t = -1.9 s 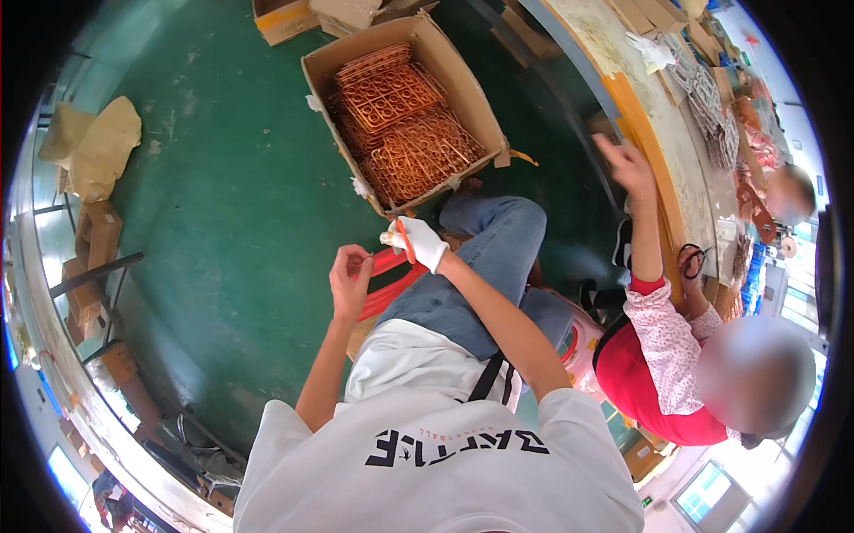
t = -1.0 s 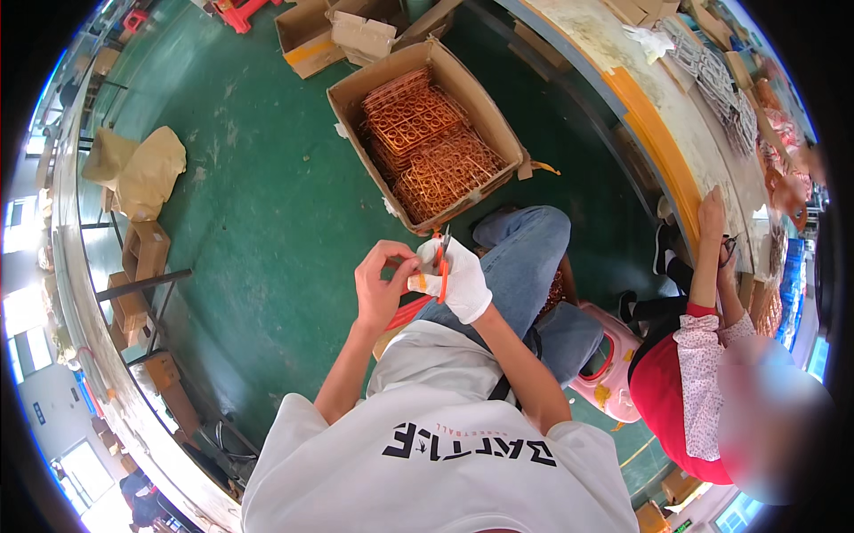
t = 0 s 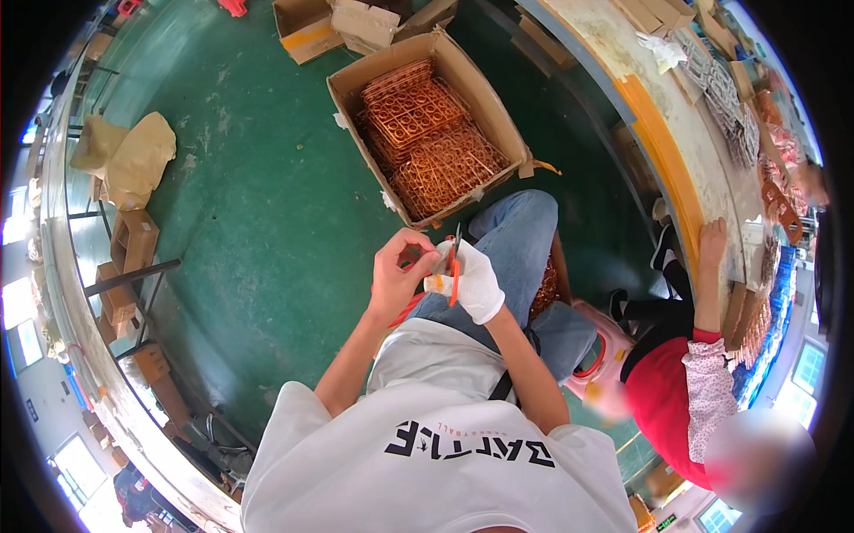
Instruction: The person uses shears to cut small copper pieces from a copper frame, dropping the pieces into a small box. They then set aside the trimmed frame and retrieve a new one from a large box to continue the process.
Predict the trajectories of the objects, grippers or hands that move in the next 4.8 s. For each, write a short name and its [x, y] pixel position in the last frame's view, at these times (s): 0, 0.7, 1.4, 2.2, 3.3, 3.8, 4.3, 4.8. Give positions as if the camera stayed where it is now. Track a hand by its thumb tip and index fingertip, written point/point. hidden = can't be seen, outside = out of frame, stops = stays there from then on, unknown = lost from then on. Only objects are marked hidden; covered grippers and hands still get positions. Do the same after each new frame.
orange-handled shears: [455, 264] [471, 269] [482, 271] [468, 282] [449, 292] [450, 290] [449, 266] [455, 259]
left hand: [434, 254]/[428, 249] [449, 263]/[443, 256] [466, 259]/[466, 255] [453, 275]/[453, 275] [428, 302]/[428, 296] [431, 311]/[430, 294] [437, 286]/[433, 269] [440, 277]/[441, 265]
right hand: [429, 281]/[439, 263] [445, 279]/[448, 266] [456, 279]/[468, 266] [442, 284]/[450, 280] [422, 303]/[433, 301] [420, 301]/[427, 296] [425, 279]/[426, 271] [429, 271]/[440, 266]

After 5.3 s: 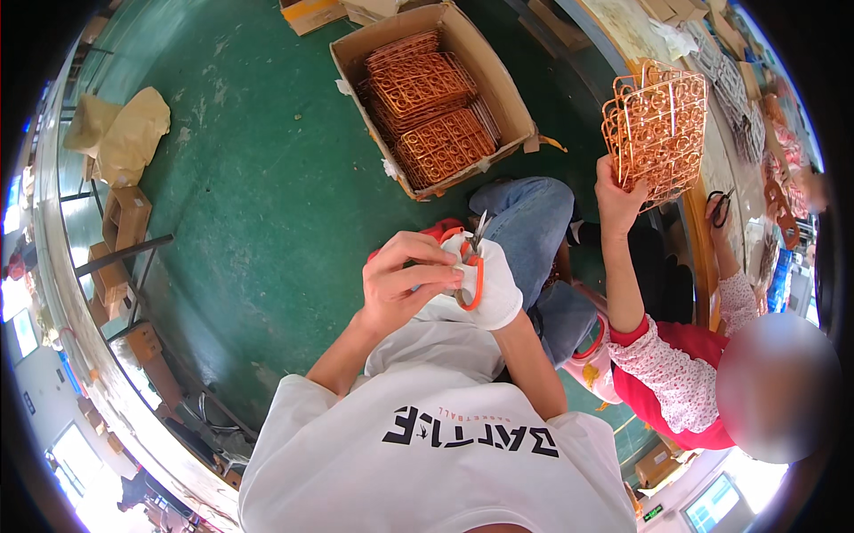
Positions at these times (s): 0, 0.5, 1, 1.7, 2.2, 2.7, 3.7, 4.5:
orange-handled shears: [472, 259] [481, 274] [487, 291] [467, 294] [449, 322] [460, 266] [472, 245] [463, 245]
left hand: [456, 286]/[458, 275] [462, 297]/[461, 262] [472, 316]/[473, 286] [452, 324]/[442, 312] [424, 236]/[421, 228] [441, 211]/[430, 211] [432, 252]/[433, 248] [440, 259]/[439, 236]
right hand: [443, 270]/[448, 267] [444, 276]/[449, 263] [450, 289]/[472, 286] [438, 297]/[434, 288] [427, 316]/[430, 322] [438, 263]/[464, 260] [454, 254]/[474, 243] [439, 239]/[446, 244]

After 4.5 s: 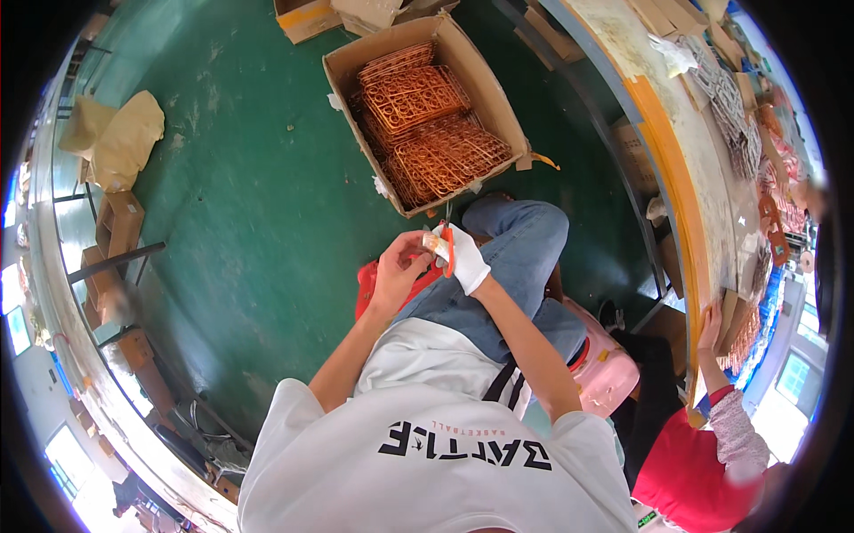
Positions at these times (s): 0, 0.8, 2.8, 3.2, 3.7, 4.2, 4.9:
left hand: [428, 257]/[427, 236] [442, 268]/[444, 249] [446, 258]/[444, 253] [444, 260]/[445, 254] [440, 261]/[447, 251] [443, 263]/[448, 243] [452, 266]/[443, 254]
right hand: [427, 239]/[433, 244] [438, 232]/[440, 238] [436, 262]/[452, 257] stops

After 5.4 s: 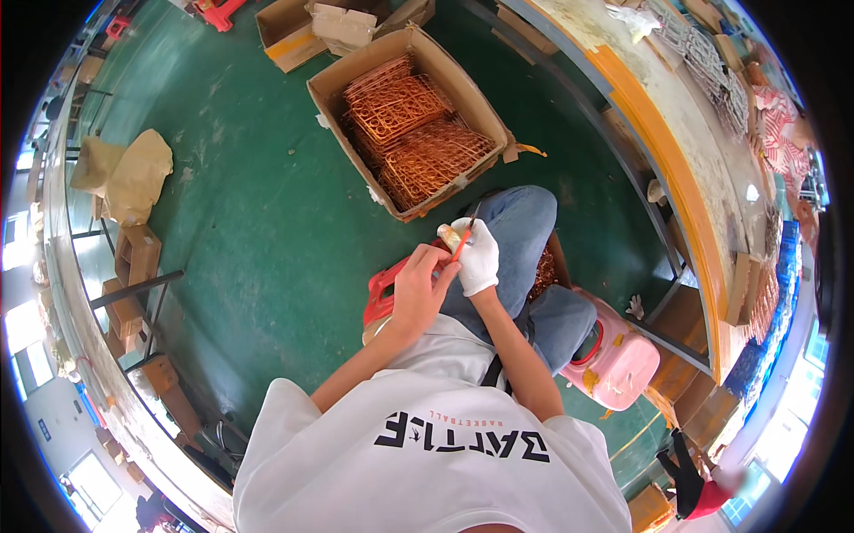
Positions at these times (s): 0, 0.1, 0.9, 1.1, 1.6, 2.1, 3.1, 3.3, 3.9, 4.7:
orange-handled shears: [464, 239] [465, 239] [440, 241] [451, 260] [452, 266] [433, 252] [491, 243] [480, 245] [490, 249] [470, 250]
left hand: [458, 268]/[449, 263] [456, 265]/[448, 261] [433, 266]/[433, 267] [442, 286]/[441, 285] [440, 275]/[447, 281] [441, 258]/[439, 258] [486, 258]/[486, 252] [480, 256]/[483, 250] [488, 269]/[488, 235] [469, 263]/[477, 242]
right hand: [443, 231]/[456, 232] [445, 233]/[456, 228] [451, 256]/[463, 230] [461, 266]/[475, 236] [462, 268]/[467, 244] [470, 271]/[485, 252] [482, 265]/[492, 261] [474, 268]/[488, 260] [520, 258]/[531, 249] [487, 258]/[500, 244]

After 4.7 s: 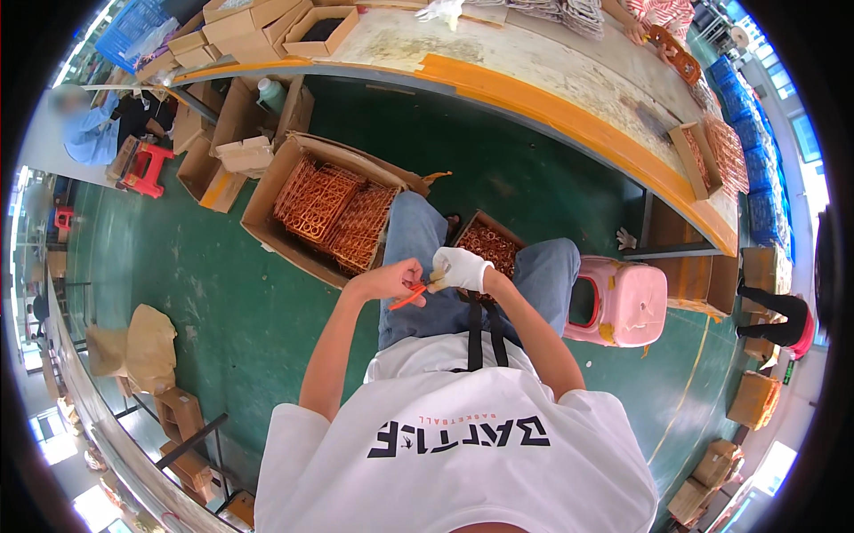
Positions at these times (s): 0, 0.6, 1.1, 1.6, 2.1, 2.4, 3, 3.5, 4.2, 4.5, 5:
orange-handled shears: [414, 293] [413, 290] [413, 292] [412, 293] [411, 290] [412, 284] [409, 279] [424, 274] [444, 269] [459, 267] [484, 270]
left hand: [419, 304]/[416, 284] [424, 292]/[419, 282] [425, 293]/[418, 286] [420, 292]/[414, 288] [419, 290]/[414, 288] [423, 287]/[418, 287] [425, 292]/[422, 281] [441, 281]/[435, 262] [454, 281]/[456, 262] [471, 281]/[471, 259] [493, 286]/[492, 260]
right hand: [431, 292]/[438, 274] [429, 288]/[435, 278] [429, 287]/[434, 279] [429, 290]/[428, 291] [430, 289]/[432, 275] [431, 288]/[436, 270] [439, 293]/[439, 260] [432, 297]/[436, 239] [442, 296]/[455, 292] [457, 289]/[471, 291] [478, 290]/[494, 284]

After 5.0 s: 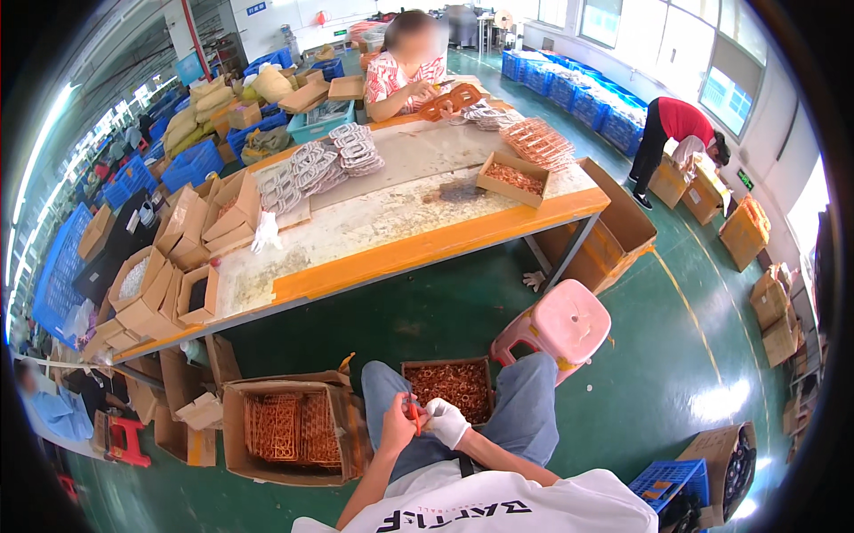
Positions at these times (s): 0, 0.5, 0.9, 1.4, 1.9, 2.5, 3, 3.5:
orange-handled shears: [414, 410] [414, 414] [444, 408] [470, 411] [472, 423] [447, 458] [448, 438] [446, 442]
left hand: [429, 416]/[414, 400] [428, 416]/[417, 397] [452, 416]/[453, 395] [477, 416]/[479, 399] [482, 432]/[469, 414] [465, 458]/[448, 455] [461, 456]/[453, 432] [457, 461]/[451, 445]
right hand: [423, 426]/[430, 414] [421, 422]/[426, 415] [450, 421]/[455, 415] [475, 419]/[480, 414] [504, 424]/[508, 420] [488, 432]/[496, 427] [482, 435]/[491, 430] [471, 448]/[481, 440]

